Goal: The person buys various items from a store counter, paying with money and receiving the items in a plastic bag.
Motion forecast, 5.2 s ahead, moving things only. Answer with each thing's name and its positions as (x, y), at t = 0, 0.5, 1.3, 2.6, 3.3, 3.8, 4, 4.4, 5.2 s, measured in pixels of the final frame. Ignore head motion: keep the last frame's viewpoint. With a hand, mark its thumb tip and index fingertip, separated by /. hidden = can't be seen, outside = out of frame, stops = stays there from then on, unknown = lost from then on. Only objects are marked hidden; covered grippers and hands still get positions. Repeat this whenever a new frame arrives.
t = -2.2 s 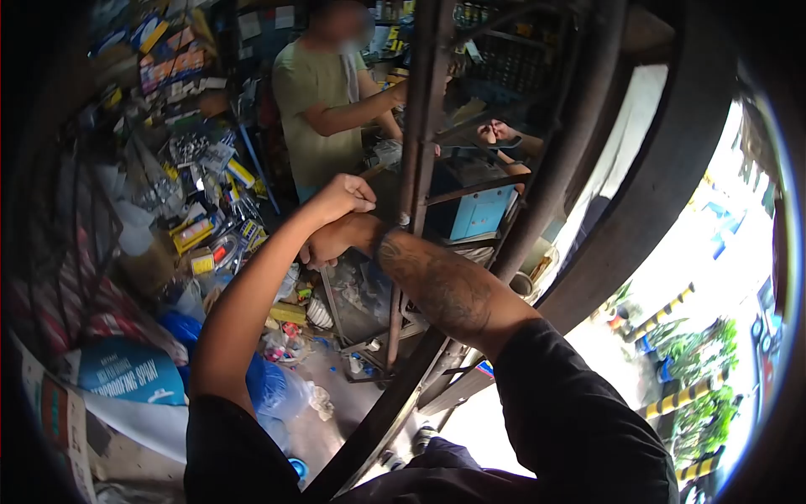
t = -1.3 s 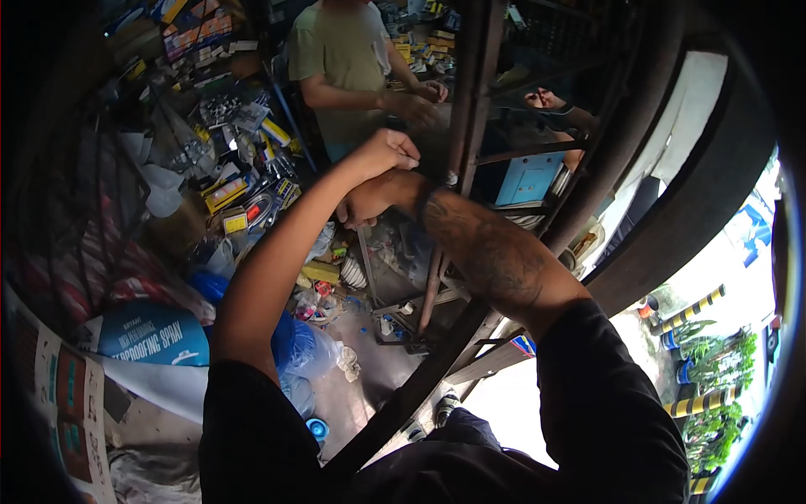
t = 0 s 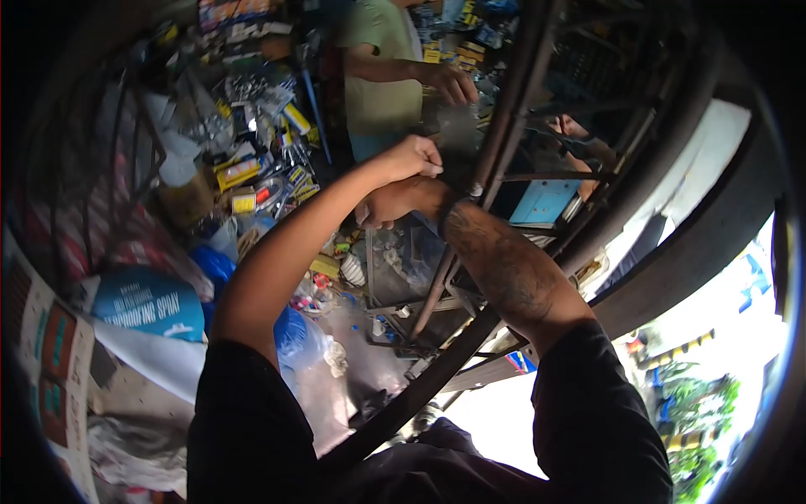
left hand: (439, 173)/(437, 167) (444, 154)/(440, 149) (443, 163)/(443, 159) (445, 165)/(442, 159) (439, 169)/(435, 163) (440, 172)/(437, 166) (442, 170)/(437, 165) (443, 159)/(435, 157) (439, 156)/(433, 154)

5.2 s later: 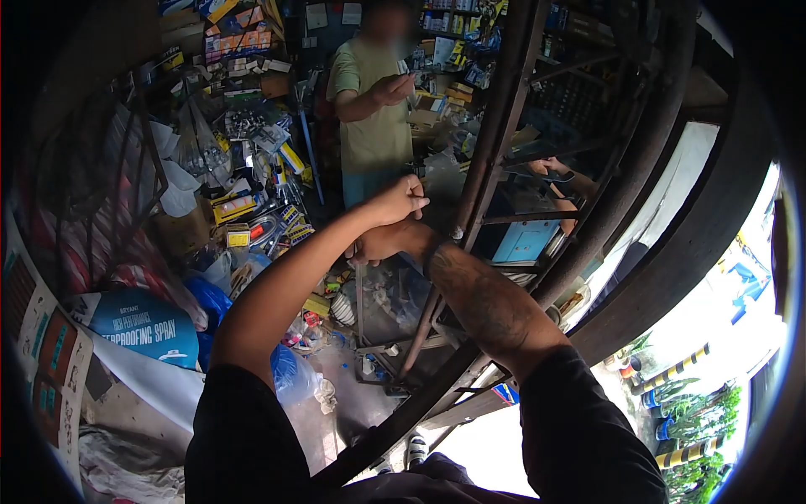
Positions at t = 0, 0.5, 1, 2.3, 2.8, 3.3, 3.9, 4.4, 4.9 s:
clear plastic bag with small items: (443, 175) (443, 175) (443, 175) (443, 175) (443, 175) (443, 177) (425, 200) (422, 210) (422, 215)
left hand: (425, 201)/(419, 199) (427, 203)/(420, 202) (421, 165)/(424, 161) (433, 169)/(438, 174) (428, 187)/(423, 160) (424, 175)/(421, 176) (404, 212)/(403, 211) (407, 204)/(415, 202) (421, 213)/(417, 213)
right hand: (356, 261)/(353, 257) (355, 261)/(351, 256) (357, 244)/(360, 236) (434, 308)/(422, 291) stops

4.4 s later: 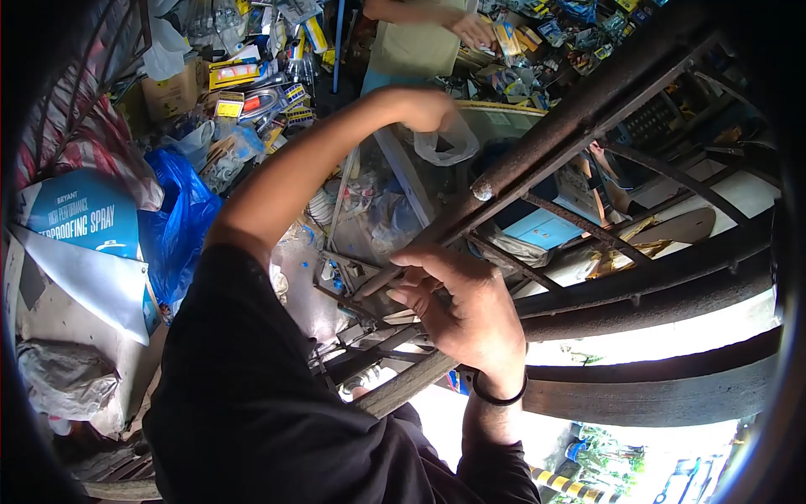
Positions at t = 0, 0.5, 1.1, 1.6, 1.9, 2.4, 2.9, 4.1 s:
clear plastic bag with small items: (446, 139) (440, 141) (450, 139) (439, 126) (450, 126) (471, 123) (456, 40) (94, 260)
left hand: (428, 123)/(439, 124) (440, 138)/(436, 136) (469, 144)/(466, 141) (435, 133)/(443, 124) (394, 138)/(403, 87) (471, 113)/(468, 101) outside/(472, 6) (84, 166)/(100, 123)
right hand: (401, 297)/(404, 262) (411, 299)/(410, 266) (422, 303)/(418, 272) (404, 297)/(406, 265) (406, 300)/(407, 266) (417, 300)/(413, 269) (414, 305)/(411, 278) (99, 311)/(118, 307)

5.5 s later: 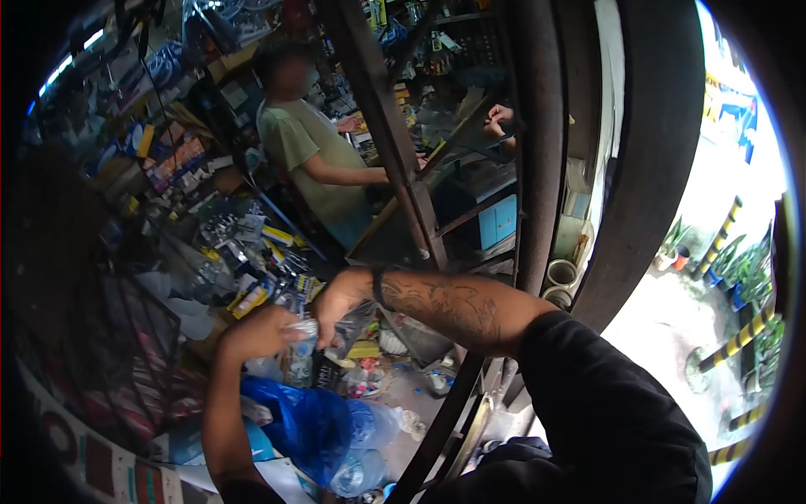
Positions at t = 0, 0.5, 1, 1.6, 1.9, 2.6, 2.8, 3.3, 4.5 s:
clear plastic bag with small items: (321, 338) (276, 351) (303, 313) (281, 309) (280, 287) (291, 383) (299, 389) (298, 337) (327, 350)
left hand: (301, 339)/(297, 331) (250, 347)/(255, 362) (286, 332)/(295, 344) (296, 333)/(317, 312) (304, 331)/(325, 321) (294, 328)/(308, 327) (305, 325)/(316, 331) (296, 353)/(294, 351) (331, 352)/(335, 345)
right hand: (321, 349)/(330, 348) (287, 365)/(302, 367) (273, 289)/(285, 304) (279, 314)/(292, 319) (277, 298)/(288, 307) (314, 357)/(307, 358) (317, 364)/(305, 368) (304, 337)/(300, 334) (318, 332)/(320, 323)

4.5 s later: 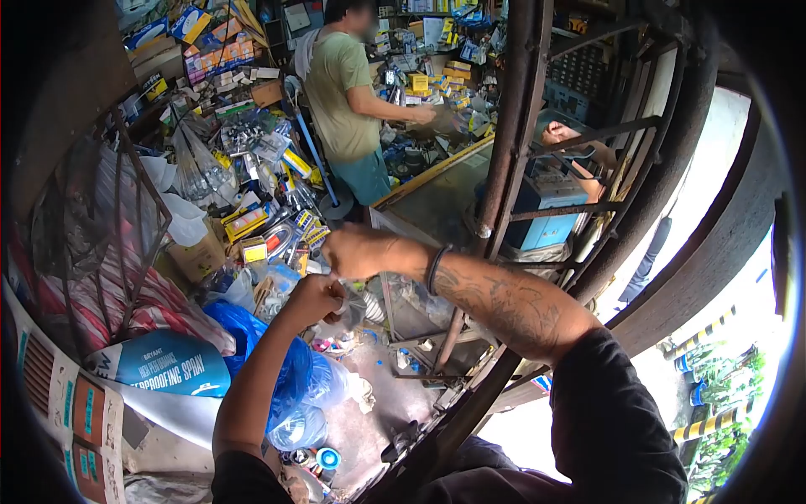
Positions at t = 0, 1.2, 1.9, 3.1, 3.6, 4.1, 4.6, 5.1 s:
clear plastic bag with small items: (340, 300) (344, 282) (346, 283) (340, 284) (343, 286) (338, 288) (346, 279) (341, 288)
left hand: (339, 303)/(345, 297) (340, 263)/(331, 257) (333, 262)/(322, 254) (339, 260)/(337, 253) (334, 270)/(338, 260) (323, 276)/(331, 274) (340, 264)/(348, 251) (343, 272)/(348, 263)
right hand: (336, 277)/(341, 267) (339, 263)/(348, 264) (327, 273)/(347, 253) (341, 267)/(344, 255) (337, 267)/(339, 256) (332, 265)/(333, 253) (335, 254)/(336, 243) (331, 270)/(333, 254)

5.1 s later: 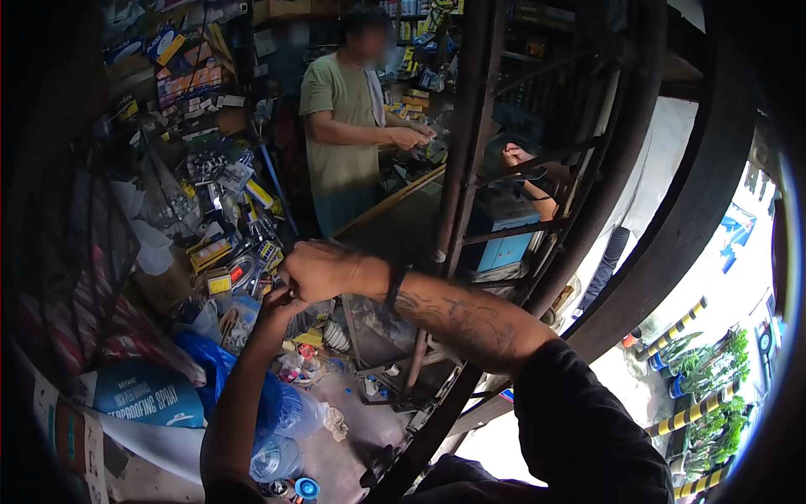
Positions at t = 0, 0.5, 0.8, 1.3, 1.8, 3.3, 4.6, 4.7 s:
clear plastic bag with small items: (306, 315) (306, 321) (306, 327) (313, 327) stops
left hand: (307, 300)/(312, 291) (309, 301)/(314, 297) (312, 312)/(316, 297) (313, 307)/(321, 303) (319, 310)/(324, 305) (300, 298)/(316, 301) (309, 299)/(321, 298) (311, 300)/(322, 296)
right hand: (297, 299)/(297, 283) (291, 316)/(301, 285) (298, 309)/(302, 288) (305, 311)/(305, 296) (305, 306)/(302, 298) (291, 299)/(284, 280) (304, 299)/(304, 288) (303, 300)/(303, 289)

